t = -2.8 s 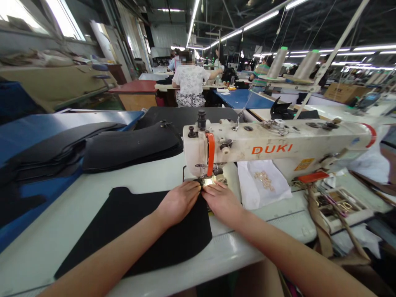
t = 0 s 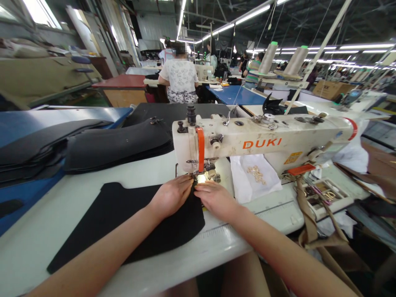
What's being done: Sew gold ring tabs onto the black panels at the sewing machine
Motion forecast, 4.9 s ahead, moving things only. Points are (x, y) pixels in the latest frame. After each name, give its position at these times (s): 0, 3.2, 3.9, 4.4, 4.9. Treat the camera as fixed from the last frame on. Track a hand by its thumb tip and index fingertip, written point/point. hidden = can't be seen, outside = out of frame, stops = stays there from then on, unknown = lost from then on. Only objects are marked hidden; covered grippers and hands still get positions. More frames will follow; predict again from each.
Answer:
black fabric panel: (131, 223) (107, 142) stops
black fabric panel: (7, 207) (64, 253) (98, 261) (107, 260) (112, 250)
left hand: (192, 185)/(196, 183) (108, 219)/(122, 197) (170, 219)/(179, 197) (183, 224)/(185, 200) (182, 225)/(185, 200)
right hand: (198, 196)/(193, 197) (193, 225)/(188, 226) (193, 224)/(187, 218) (211, 168)/(210, 169) unknown

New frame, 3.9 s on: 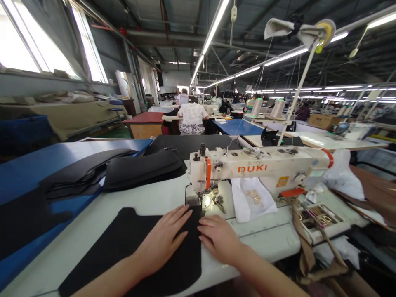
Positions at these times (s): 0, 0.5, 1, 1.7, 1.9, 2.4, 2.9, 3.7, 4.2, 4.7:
small black tab strip: hidden hidden hidden (208, 231) (209, 231) (207, 234) (218, 227) (214, 234) (211, 242) (195, 246)
gold D-ring: hidden hidden hidden hidden hidden (255, 196) (225, 226) (219, 233) (207, 244) (200, 245)
left hand: (183, 231)/(190, 213) (192, 239)/(194, 218) (191, 240)/(194, 218) (211, 234)/(208, 235) (211, 234)/(205, 238) (206, 236)/(203, 239) (213, 231)/(216, 232) (211, 236)/(212, 240) (210, 245)/(203, 244) (198, 244)/(199, 244)
right hand: (200, 238)/(196, 234) (216, 190)/(216, 191) unknown

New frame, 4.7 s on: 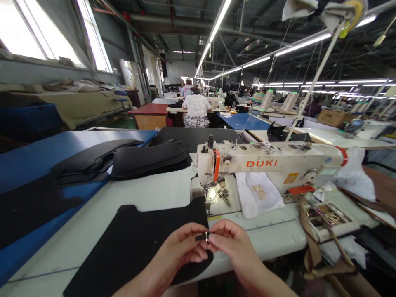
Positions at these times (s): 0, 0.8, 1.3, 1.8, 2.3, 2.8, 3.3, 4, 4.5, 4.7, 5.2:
black fabric panel: (141, 245) (141, 245) (141, 245) (141, 245) (141, 245) (141, 245) (143, 242) (146, 244) (148, 243) (149, 241) (151, 240)
small black tab strip: (202, 237) (205, 238) (207, 237) (208, 234) (208, 233) (203, 239) (204, 212) (202, 206) stops
gold D-ring: (207, 236) (204, 242) (203, 233) (205, 234) (205, 233) (199, 240) (200, 212) hidden hidden hidden hidden
left hand: (205, 235)/(205, 234) (203, 242)/(200, 242) (207, 238)/(204, 234) (205, 237)/(203, 235) (204, 239)/(203, 238) (199, 238)/(199, 238) (196, 217)/(200, 201) (199, 210)/(202, 214) stops
right hand: (209, 236)/(210, 235) (214, 240)/(211, 245) (214, 234)/(213, 240) (212, 236)/(212, 229) (213, 235)/(209, 237) (209, 238)/(207, 245) (208, 213)/(206, 217) (206, 208)/(203, 212) (210, 206)/(208, 207) (212, 210)/(207, 211) (209, 213)/(206, 213)

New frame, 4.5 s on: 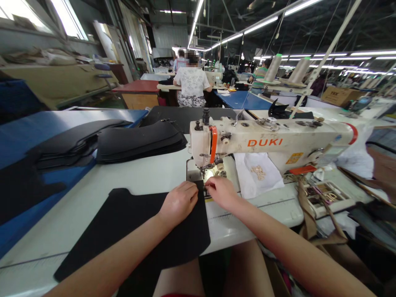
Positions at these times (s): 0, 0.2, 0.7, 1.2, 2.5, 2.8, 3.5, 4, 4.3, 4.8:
black fabric panel: (139, 229) (139, 228) (140, 227) (142, 226) (144, 224) (143, 223) (140, 224) (141, 223) (147, 216) (152, 203)
small black tab strip: (202, 188) (202, 189) (201, 190) (201, 194) (201, 195) (202, 194) (201, 189) (201, 190) (203, 184) (203, 176)
left hand: (196, 191)/(198, 197) (196, 191)/(199, 197) (198, 191)/(199, 196) (199, 192)/(198, 198) (201, 193)/(201, 197) (201, 193)/(202, 196) (201, 191)/(202, 196) (198, 193)/(202, 194) (200, 188)/(204, 188) (201, 179)/(205, 178)
right hand: (207, 188)/(204, 189) (208, 193)/(204, 193) (205, 195)/(202, 195) (204, 251)/(198, 219) (205, 214)/(199, 211) (205, 213)/(199, 210) (204, 205)/(201, 201) (203, 204)/(201, 200) (205, 194)/(204, 195) (207, 186)/(204, 187)

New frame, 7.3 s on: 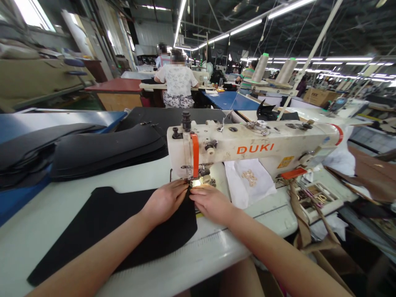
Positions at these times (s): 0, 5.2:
black fabric panel: (121, 228) (96, 149)
right hand: (193, 201)/(190, 203) (206, 196)/(207, 197)

